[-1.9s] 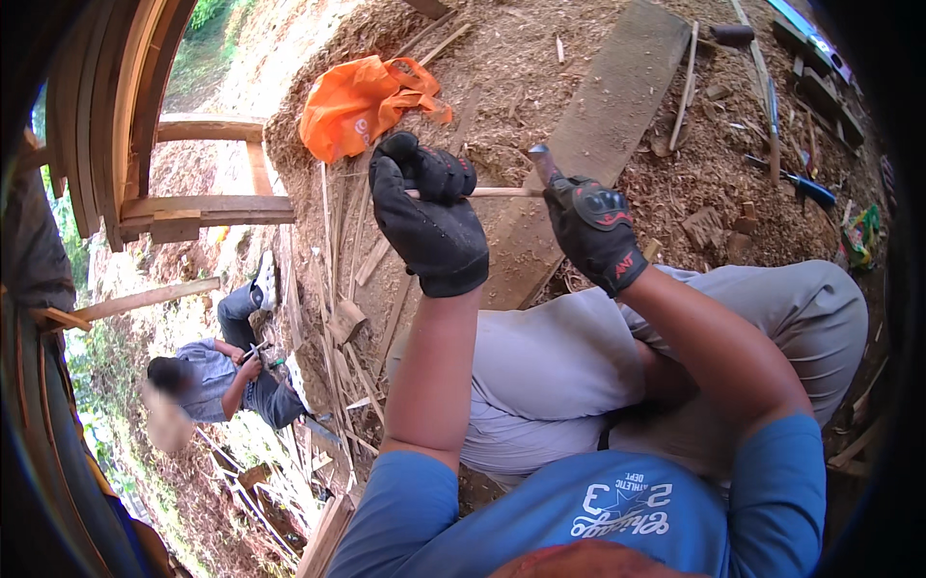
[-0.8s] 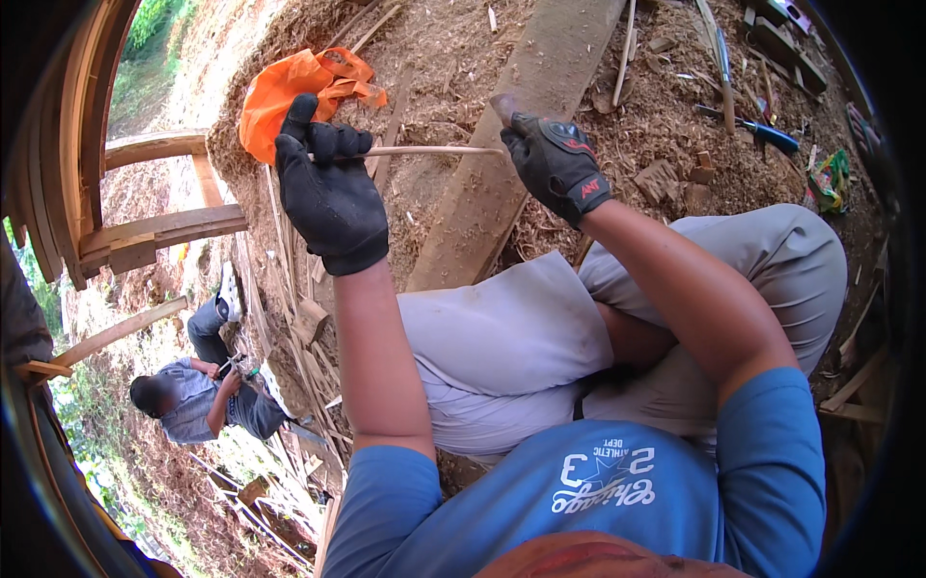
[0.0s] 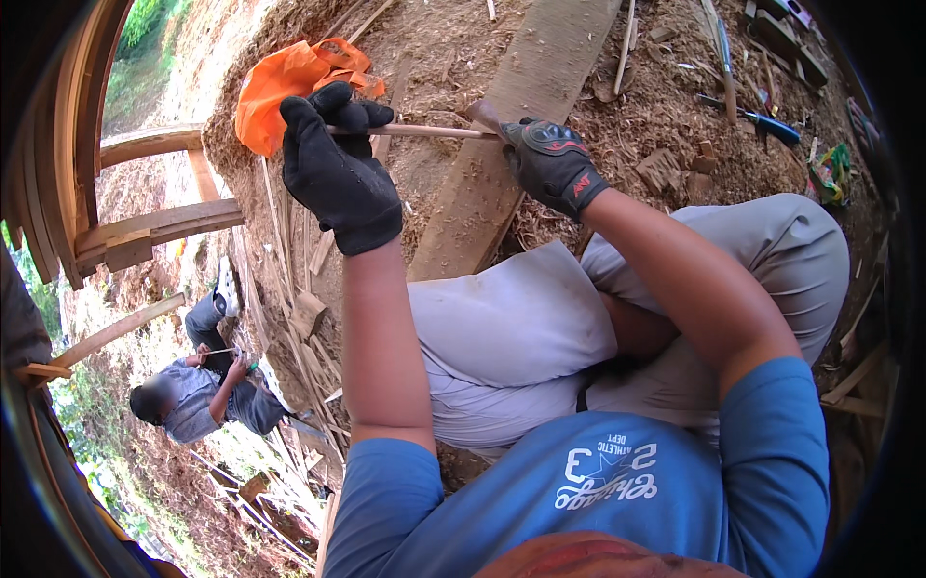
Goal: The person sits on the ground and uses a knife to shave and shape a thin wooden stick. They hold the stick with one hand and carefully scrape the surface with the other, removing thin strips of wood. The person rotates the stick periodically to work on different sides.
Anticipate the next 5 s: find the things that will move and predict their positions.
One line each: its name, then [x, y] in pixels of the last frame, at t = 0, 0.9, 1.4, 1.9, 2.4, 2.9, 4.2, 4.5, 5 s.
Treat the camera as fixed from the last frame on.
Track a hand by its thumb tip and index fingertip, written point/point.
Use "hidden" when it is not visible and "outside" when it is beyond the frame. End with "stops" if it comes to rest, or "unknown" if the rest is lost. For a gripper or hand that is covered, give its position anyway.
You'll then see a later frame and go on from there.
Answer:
thin wooden stick: [408, 130] [407, 117] [408, 126] [400, 116] [406, 119] [412, 121] [386, 128] [391, 124] [396, 119]
carving knife: [495, 124] [497, 124] [481, 124] [474, 110] [497, 123] [501, 130] [506, 113] [507, 106] [510, 105]
left hand: [285, 112]/[336, 88] [291, 109]/[338, 121] [299, 106]/[348, 124] [327, 65]/[373, 90] [327, 54]/[376, 82] [326, 67]/[366, 96] [302, 106]/[351, 87] [314, 98]/[347, 81] [347, 87]/[346, 86]
right hand: [514, 149]/[496, 117] [509, 138]/[487, 119] [510, 144]/[476, 113] [502, 136]/[485, 116] [504, 140]/[496, 124] [505, 147]/[497, 133] [518, 137]/[506, 111] [519, 130]/[509, 104] [519, 130]/[513, 106]

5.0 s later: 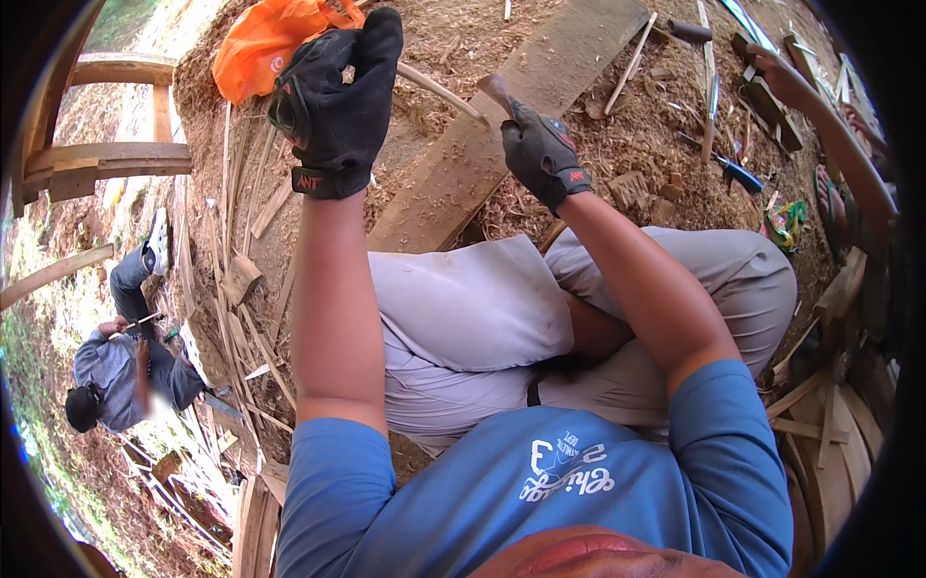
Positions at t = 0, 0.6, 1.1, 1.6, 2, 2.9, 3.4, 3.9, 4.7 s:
thin wooden stick: [417, 77] [433, 76] [424, 105] [399, 109] [398, 106] [390, 105] [401, 107] [411, 109] [420, 110]
carving knife: [505, 100] [487, 118] [486, 111] [479, 115] [483, 110] [473, 121] [463, 120] [481, 124] [441, 117]
left hand: [383, 30]/[376, 31] [377, 13]/[410, 49] [305, 46]/[335, 108] [284, 78]/[320, 117] [263, 79]/[314, 95] [272, 74]/[300, 112] [288, 77]/[322, 121] [297, 76]/[326, 126] [302, 58]/[342, 112]
right hand: [510, 124]/[506, 102] [502, 151]/[482, 107] [498, 141]/[481, 98] [490, 140]/[478, 115] [494, 134]/[490, 124] [493, 144]/[474, 114] [486, 144]/[455, 101] [484, 137]/[453, 110] [493, 148]/[460, 106]

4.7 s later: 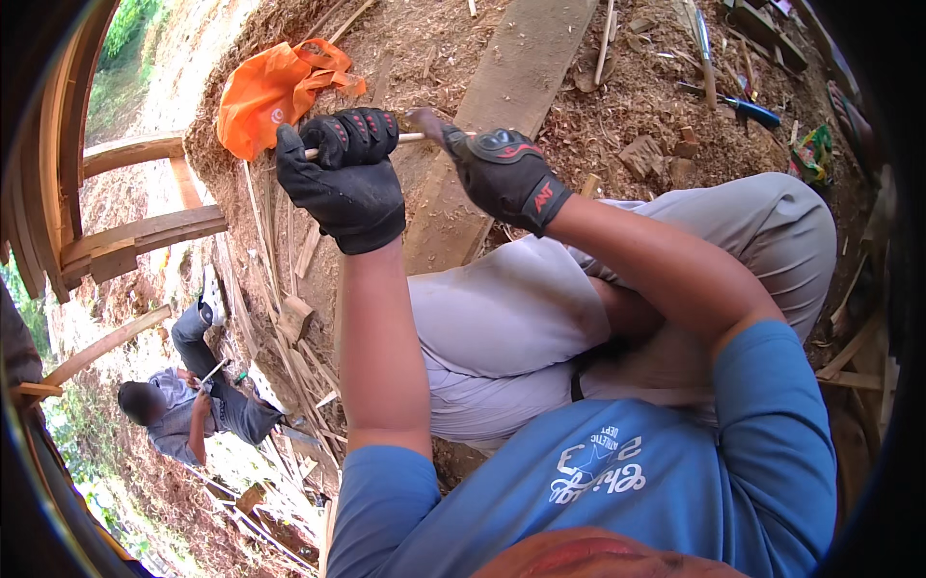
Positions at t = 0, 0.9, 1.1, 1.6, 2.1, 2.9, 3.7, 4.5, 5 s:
thin wooden stick: [396, 139] [413, 131] [416, 132] [392, 134] [383, 137] [395, 135] [379, 125] [379, 134] [375, 134]
carving knife: [437, 130] [460, 123] [445, 123] [472, 97] [471, 106] [466, 112] [471, 114] [473, 125] [480, 115]
left hand: [274, 126]/[326, 161] [292, 120]/[353, 151] [296, 115]/[355, 147] [276, 121]/[328, 151] [279, 117]/[333, 137] [291, 108]/[346, 133] [286, 112]/[332, 107] [279, 121]/[325, 130] [280, 119]/[326, 131]
right hand: [496, 147]/[452, 114] [482, 144]/[452, 122] [475, 146]/[441, 114] [473, 128]/[482, 145] [495, 130]/[501, 132] [484, 138]/[489, 138] [488, 136]/[497, 142] [491, 155]/[491, 140] [480, 123]/[486, 131]

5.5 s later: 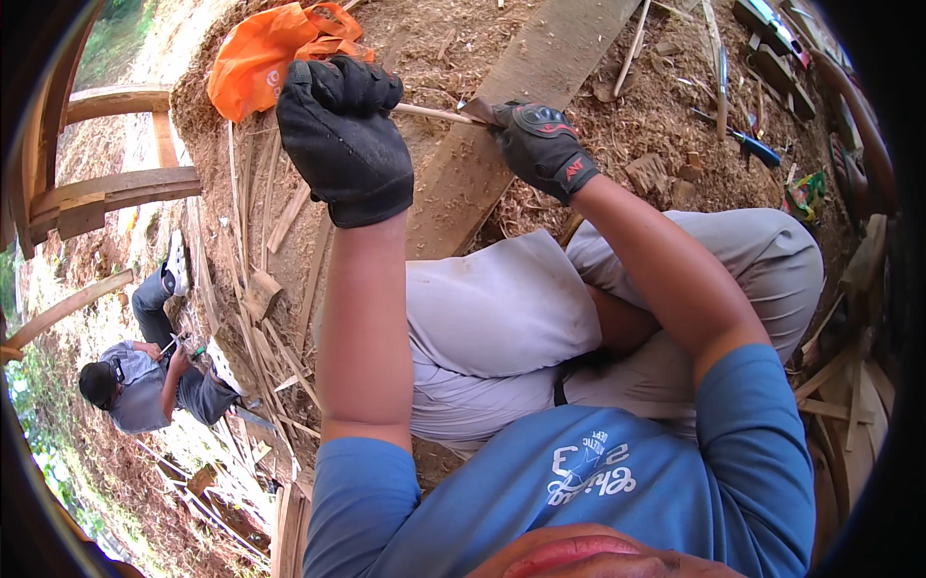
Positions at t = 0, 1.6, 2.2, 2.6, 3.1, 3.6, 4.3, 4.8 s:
thin wooden stick: [408, 108] [444, 101] [442, 107] [447, 107] [445, 106] [418, 99] stops
carving knife: [486, 114] [483, 118] [472, 117] [481, 119] [459, 113] [491, 98] [481, 114] [440, 100]
left hand: [301, 69]/[324, 114] [339, 33]/[347, 89] [357, 33]/[356, 89] [353, 34]/[355, 90] [347, 34]/[355, 93] [298, 47]/[346, 85] [295, 49]/[364, 53] [298, 48]/[357, 83]
right hand: [494, 127]/[492, 121] [493, 132]/[475, 121] [488, 127]/[469, 116] [489, 127]/[462, 111] [484, 130]/[459, 114] [505, 113]/[505, 113] [498, 122]/[500, 130] [472, 122]/[444, 95]

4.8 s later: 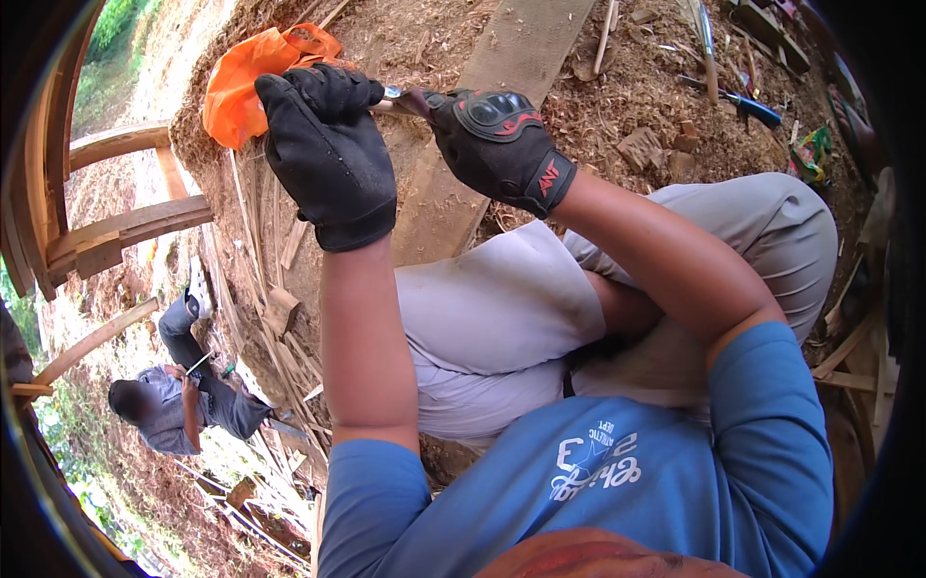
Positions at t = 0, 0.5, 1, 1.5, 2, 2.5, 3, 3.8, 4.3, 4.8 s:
thin wooden stick: [382, 104] [389, 103] [381, 104] [389, 100] [387, 100] [382, 102] [359, 103] [378, 104] stops
carving knife: [417, 103] [428, 104] [456, 111] [465, 109] [450, 106] [418, 105] [423, 107] [427, 109] [443, 111] [467, 118]
left hand: [256, 84]/[317, 106] [260, 85]/[324, 112] [263, 83]/[321, 115] [267, 83]/[330, 105] [265, 84]/[324, 116] [262, 89]/[323, 110] [247, 95]/[337, 111] [242, 108]/[330, 95] [250, 106]/[338, 102] [243, 111]/[327, 103]
right hand: [451, 120]/[420, 97] [455, 125]/[426, 101] [460, 125]/[432, 99] [472, 127]/[443, 105] [471, 125]/[443, 106] [458, 121]/[430, 105] [452, 124]/[427, 107] [450, 122]/[428, 106] [455, 121]/[423, 102] [472, 131]/[445, 101]

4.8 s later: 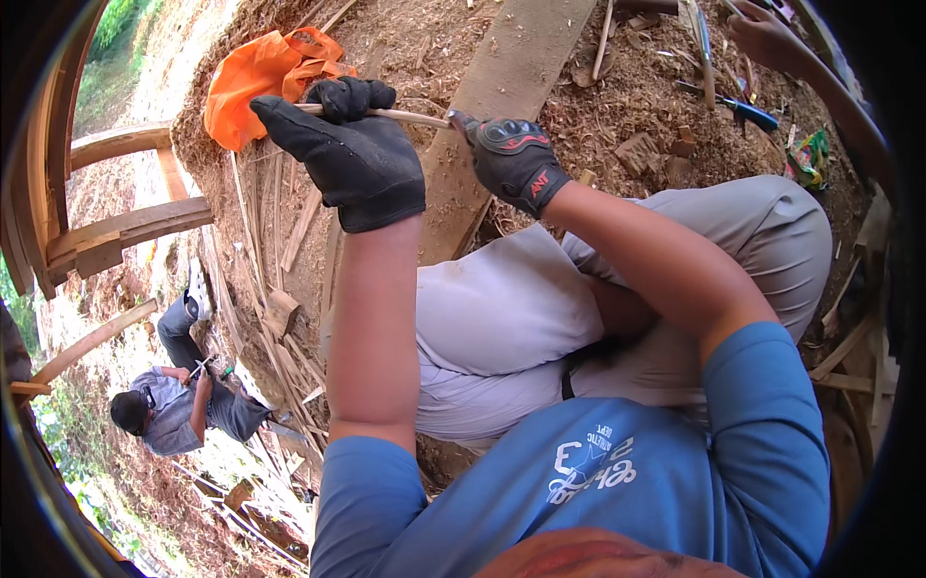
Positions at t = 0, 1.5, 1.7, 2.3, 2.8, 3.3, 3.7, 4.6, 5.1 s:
thin wooden stick: [380, 113] [369, 115] [377, 103] [359, 121] [359, 129] [450, 107] [459, 135] [488, 111] [498, 123]
carving knife: [464, 126] [467, 110] [468, 109] [446, 119] [446, 121] [558, 31] [525, 62] [555, 39] [552, 46]
left hand: [250, 118]/[330, 111] [393, 85]/[406, 115] [404, 84]/[410, 109] [414, 103]/[428, 151] [421, 107]/[437, 148] [473, 67]/[497, 105] [488, 77]/[502, 112] [512, 63]/[542, 87] [518, 69]/[542, 88]
right hand: [469, 138]/[444, 109] [485, 124]/[489, 124] [487, 126]/[489, 126] [473, 136]/[469, 131] [474, 136]/[466, 132] [575, 53]/[577, 55] [545, 74]/[554, 79] [577, 59]/[585, 65] [573, 69]/[573, 68]

